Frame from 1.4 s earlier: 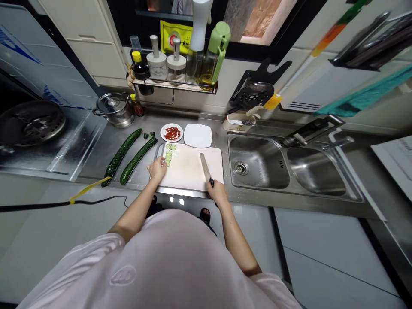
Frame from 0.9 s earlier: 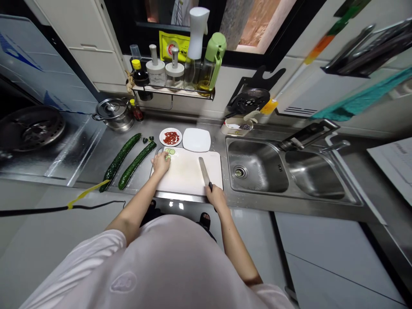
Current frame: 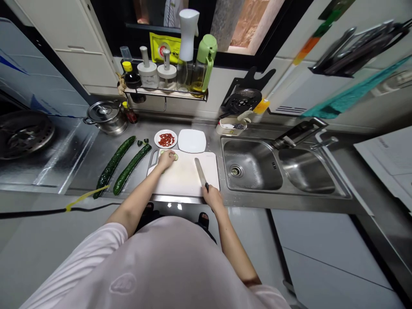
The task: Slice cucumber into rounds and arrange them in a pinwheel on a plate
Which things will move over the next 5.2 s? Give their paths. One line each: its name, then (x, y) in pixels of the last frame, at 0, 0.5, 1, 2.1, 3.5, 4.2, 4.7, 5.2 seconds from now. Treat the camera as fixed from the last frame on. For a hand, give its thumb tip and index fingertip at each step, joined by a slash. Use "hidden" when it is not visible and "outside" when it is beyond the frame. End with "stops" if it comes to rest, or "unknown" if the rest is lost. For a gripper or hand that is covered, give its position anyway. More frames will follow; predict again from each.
black-handled kitchen knife: (202, 174) (200, 174) (191, 179) stops
round cucumber slice: (176, 157) (180, 164) stops
left hand: (174, 157)/(174, 154) (178, 161)/(182, 160) stops
right hand: (203, 186)/(206, 190) (203, 186)/(206, 189) (195, 191)/(198, 194) (197, 191)/(200, 192) (195, 187)/(198, 189) (195, 186)/(198, 188) (199, 192)/(202, 194) (195, 187)/(198, 189)

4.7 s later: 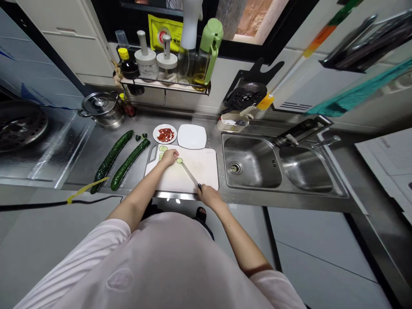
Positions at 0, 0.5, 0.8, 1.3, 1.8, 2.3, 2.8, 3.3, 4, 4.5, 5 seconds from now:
black-handled kitchen knife: (191, 176) (190, 173) (190, 173) (191, 176) (191, 174) (190, 174) (200, 173) stops
round cucumber slice: (180, 160) (179, 160) (180, 160) (179, 160) (179, 161) (179, 161) (181, 160) (174, 168) (160, 170) stops
left hand: (176, 157)/(178, 156) (176, 158)/(178, 156) (176, 158)/(178, 156) (176, 158)/(178, 156) (176, 158)/(178, 156) (176, 157)/(178, 156) (179, 161)/(180, 159) (173, 168)/(172, 166) (158, 170)/(158, 167) (160, 164)/(159, 162) (165, 150)/(164, 146)
right hand: (198, 189)/(201, 191) (194, 184)/(197, 186) (194, 184)/(197, 186) (198, 189)/(201, 191) (196, 186)/(199, 188) (196, 187)/(199, 188) (203, 187)/(207, 190) (203, 183)/(207, 186) stops

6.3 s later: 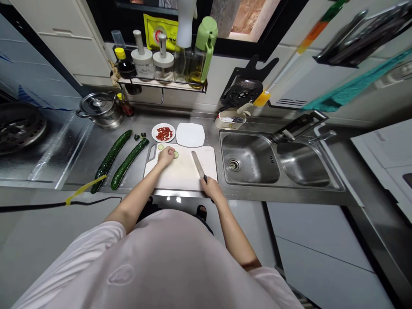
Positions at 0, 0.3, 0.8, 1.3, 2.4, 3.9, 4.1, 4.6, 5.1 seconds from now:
black-handled kitchen knife: (199, 167) (199, 167) (193, 170) (190, 174) (189, 173) (189, 173) (188, 172) (188, 172) (190, 175)
right hand: (202, 179)/(204, 182) (202, 179)/(204, 182) (197, 183)/(201, 185) (193, 185)/(198, 187) (193, 184)/(196, 186) (194, 185)/(197, 188) (193, 183)/(196, 186) (192, 183)/(196, 185) (195, 187)/(199, 190)

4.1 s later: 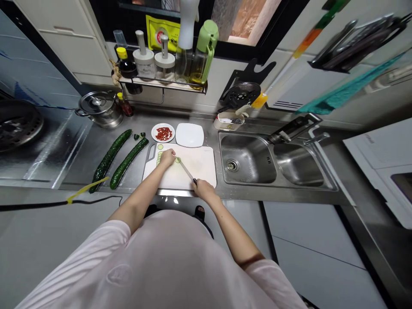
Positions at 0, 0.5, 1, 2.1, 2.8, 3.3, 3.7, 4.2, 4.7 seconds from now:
black-handled kitchen knife: (187, 172) (187, 172) (190, 175) (188, 172) (190, 175) (197, 171) stops
left hand: (175, 158)/(175, 155) (175, 158)/(175, 155) (175, 158)/(175, 156) (175, 157)/(175, 156) (174, 156)/(175, 156) (174, 157)/(176, 156) (174, 155)/(175, 156) (177, 160)/(177, 158) (176, 166)/(177, 163)
right hand: (193, 183)/(196, 185) (192, 182)/(196, 185) (195, 187)/(199, 190) (193, 183)/(196, 186) (197, 189)/(201, 192) (200, 187)/(201, 186) (201, 184)/(203, 184) stops

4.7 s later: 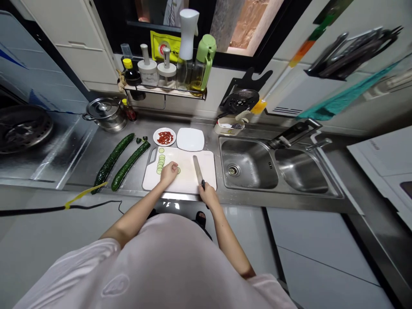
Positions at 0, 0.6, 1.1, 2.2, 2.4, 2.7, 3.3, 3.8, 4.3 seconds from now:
black-handled kitchen knife: (198, 172) (197, 171) (198, 171) (198, 171) (197, 172) (197, 172) (188, 175) stops
round cucumber slice: (178, 170) (160, 174) stops
round cucumber slice: (161, 150) (161, 150) (161, 150) (163, 151) (172, 157) (176, 161) stops
left hand: (177, 169)/(177, 166) (158, 174)/(157, 170) (158, 160)/(158, 156) (161, 151)/(162, 150) (169, 156)/(170, 155) (175, 159)/(179, 158) (173, 160)/(175, 157) stops
right hand: (200, 185)/(203, 187) (200, 185)/(202, 187) (200, 186)/(204, 185) (199, 185)/(201, 187) (199, 185)/(201, 187) (199, 185)/(201, 187) (192, 187)/(196, 189) stops

